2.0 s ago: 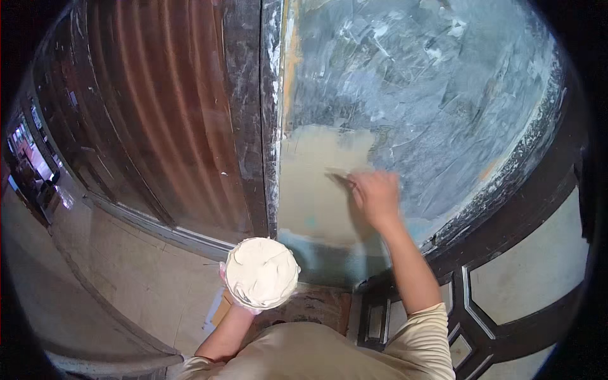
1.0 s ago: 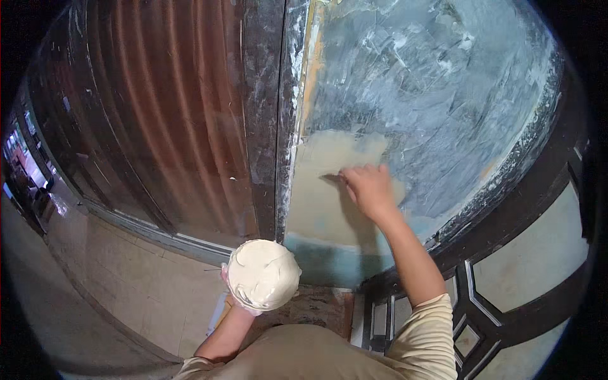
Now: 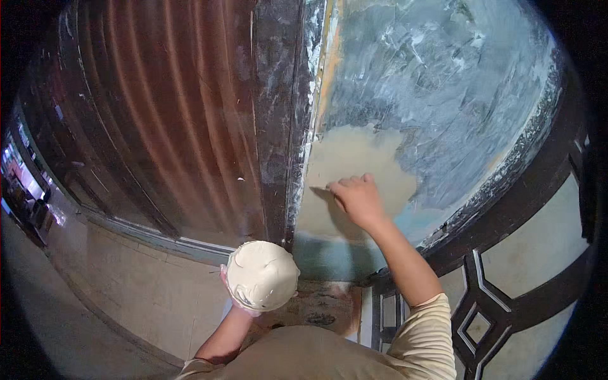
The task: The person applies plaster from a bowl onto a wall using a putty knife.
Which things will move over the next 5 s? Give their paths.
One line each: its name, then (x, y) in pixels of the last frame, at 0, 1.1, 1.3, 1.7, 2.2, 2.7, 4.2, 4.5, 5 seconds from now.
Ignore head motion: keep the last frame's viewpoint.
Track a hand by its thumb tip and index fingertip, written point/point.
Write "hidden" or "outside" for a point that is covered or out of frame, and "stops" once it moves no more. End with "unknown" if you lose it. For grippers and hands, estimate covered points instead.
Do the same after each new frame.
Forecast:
bowl of plaster: (262, 275) (279, 281) (284, 285) (296, 293) (312, 291) (312, 280) (281, 262) (278, 263) (297, 264)
red putty knife: (325, 188) (417, 194) (405, 183) (361, 254) (347, 276) (352, 266) (344, 205) (338, 201) (321, 199)
left hand: (218, 264)/(262, 245) (230, 272)/(280, 249) (240, 276)/(280, 254) (245, 292)/(296, 263) (266, 290)/(308, 261) (259, 281)/(311, 244) (230, 255)/(284, 227) (229, 254)/(273, 228) (267, 253)/(294, 231)
right hand: (341, 188)/(339, 182) (426, 206)/(425, 197) (407, 197)/(406, 190) (366, 256)/(365, 253) (353, 274)/(351, 273) (357, 265)/(356, 264) (357, 227)/(357, 210) (351, 226)/(351, 210) (333, 222)/(330, 214)

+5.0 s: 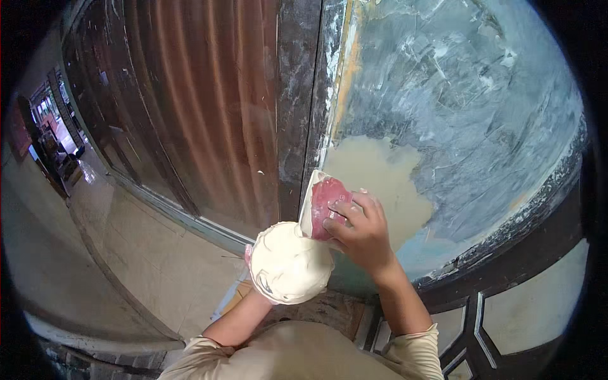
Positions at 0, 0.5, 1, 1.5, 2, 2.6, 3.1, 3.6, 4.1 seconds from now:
bowl of plaster: (291, 263) (294, 267) (297, 266) (323, 281) (327, 289) (315, 290) (330, 294) (335, 296) (338, 297)
red putty knife: (326, 205) (325, 212) (352, 224) (371, 240) (372, 266) (366, 273) (383, 278) (383, 276) (374, 281)
left hand: (264, 245)/(296, 230) (300, 260)/(315, 236) (249, 243)/(303, 230) (277, 255)/(330, 247) (285, 266)/(333, 258) (264, 273)/(323, 255) (287, 276)/(338, 261) (289, 276)/(346, 263) (293, 280)/(348, 267)
right hand: (334, 230)/(331, 222) (337, 235)/(336, 217) (354, 247)/(359, 228) (372, 252)/(378, 239) (378, 266)/(383, 258) (366, 274)/(372, 276) (384, 277)/(388, 279) (385, 277)/(390, 279) (377, 280)/(382, 283)

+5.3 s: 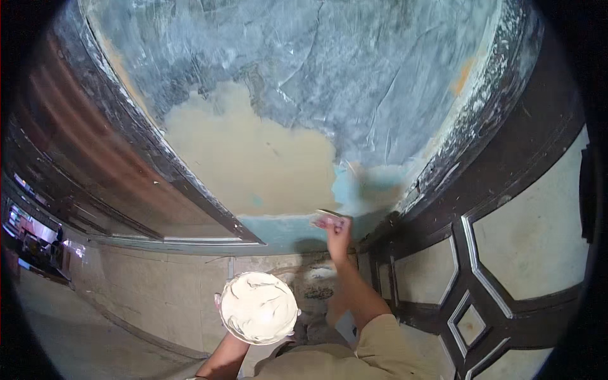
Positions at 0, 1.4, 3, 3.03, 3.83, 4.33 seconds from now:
bowl of plaster: (257, 308) (262, 318) (220, 306) (217, 307) (196, 297) (191, 292)
red putty knife: (328, 219) (375, 208) (306, 175) (302, 166) (260, 129) (250, 162)
left hand: (212, 291)/(262, 280) (220, 296)/(270, 293) (176, 297)/(209, 275) (174, 298)/(209, 276) (160, 291)/(192, 268) (155, 285)/(183, 262)
right hand: (328, 221)/(336, 217) (378, 209)/(383, 209) (311, 189)/(314, 179) (307, 178)/(311, 167) (268, 139)/(270, 133) (257, 171)/(256, 167)

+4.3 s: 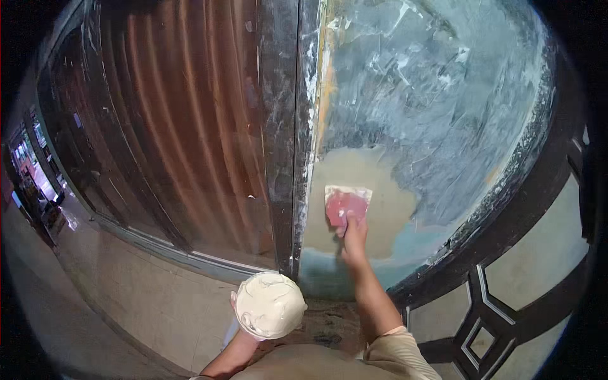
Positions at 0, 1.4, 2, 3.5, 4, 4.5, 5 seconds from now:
bowl of plaster: (270, 305) (261, 309) (260, 308) (254, 304) stops
red putty knife: (347, 205) (347, 238) (359, 198) (342, 275) (344, 233) (355, 215) (341, 243)
left hand: (227, 293)/(267, 276) (219, 295)/(255, 280) (221, 294)/(256, 279) (212, 294)/(246, 276) (215, 289)/(251, 274) (215, 295)/(248, 279) (215, 294)/(250, 278)
right hand: (351, 213)/(349, 210) (348, 242)/(346, 243) (364, 208)/(359, 212) (343, 275)/(351, 276) (345, 238)/(349, 235) (359, 217)/(359, 217) (345, 243)/(348, 240)

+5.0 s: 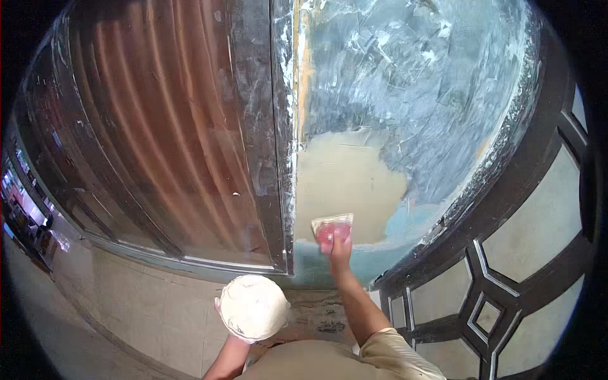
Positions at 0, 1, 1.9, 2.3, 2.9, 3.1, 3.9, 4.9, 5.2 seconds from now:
bowl of plaster: (253, 307) (241, 305) (242, 308) (243, 306) (240, 308) (245, 307) (252, 302) (261, 300) (271, 296)
red putty knife: (333, 231) (334, 174) (310, 223) (318, 174) (321, 201) (325, 217) (321, 237) (332, 233) (355, 267)
left hand: (211, 301)/(244, 279) (197, 301)/(230, 276) (201, 302)/(236, 281) (202, 301)/(232, 276) (198, 305)/(226, 280) (202, 305)/(228, 279) (207, 295)/(244, 272) (216, 294)/(254, 272) (228, 289)/(266, 268)
right hand: (337, 230)/(339, 227) (340, 184)/(338, 182) (318, 225)/(323, 225) (322, 187)/(322, 186) (326, 211)/(324, 216) (326, 223)/(324, 229) (326, 239)/(323, 242) (338, 237)/(343, 237) (358, 271)/(362, 273)

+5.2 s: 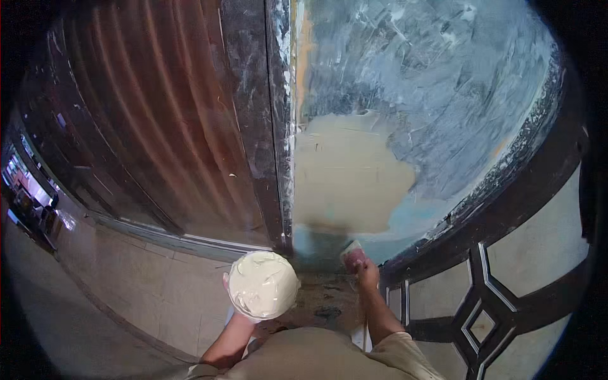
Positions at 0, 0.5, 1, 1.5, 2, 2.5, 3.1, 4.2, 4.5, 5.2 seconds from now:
bowl of plaster: (262, 285) (281, 289) (296, 289) (305, 292) (300, 293) (284, 296) (266, 300) (248, 297) (245, 297) (250, 259)
red putty knife: (354, 256) (342, 249) (355, 229) (406, 134) (421, 107) (409, 83) (335, 115) (308, 149) (336, 178) (329, 236)
left hand: (219, 275)/(258, 255) (239, 276)/(277, 258) (251, 284)/(290, 260) (262, 289)/(305, 262) (258, 290)/(299, 262) (238, 293)/(280, 265) (219, 298)/(259, 268) (206, 289)/(242, 268) (204, 289)/(239, 269) (203, 252)/(242, 226)
right hand: (357, 260)/(361, 263) (345, 252)/(350, 247) (363, 227)/(364, 224) (420, 144)/(421, 131) (428, 118)/(429, 102) (412, 97)/(415, 80) (350, 130)/(347, 113) (331, 156)/(329, 144) (350, 183)/(360, 170) (343, 229)/(342, 200)

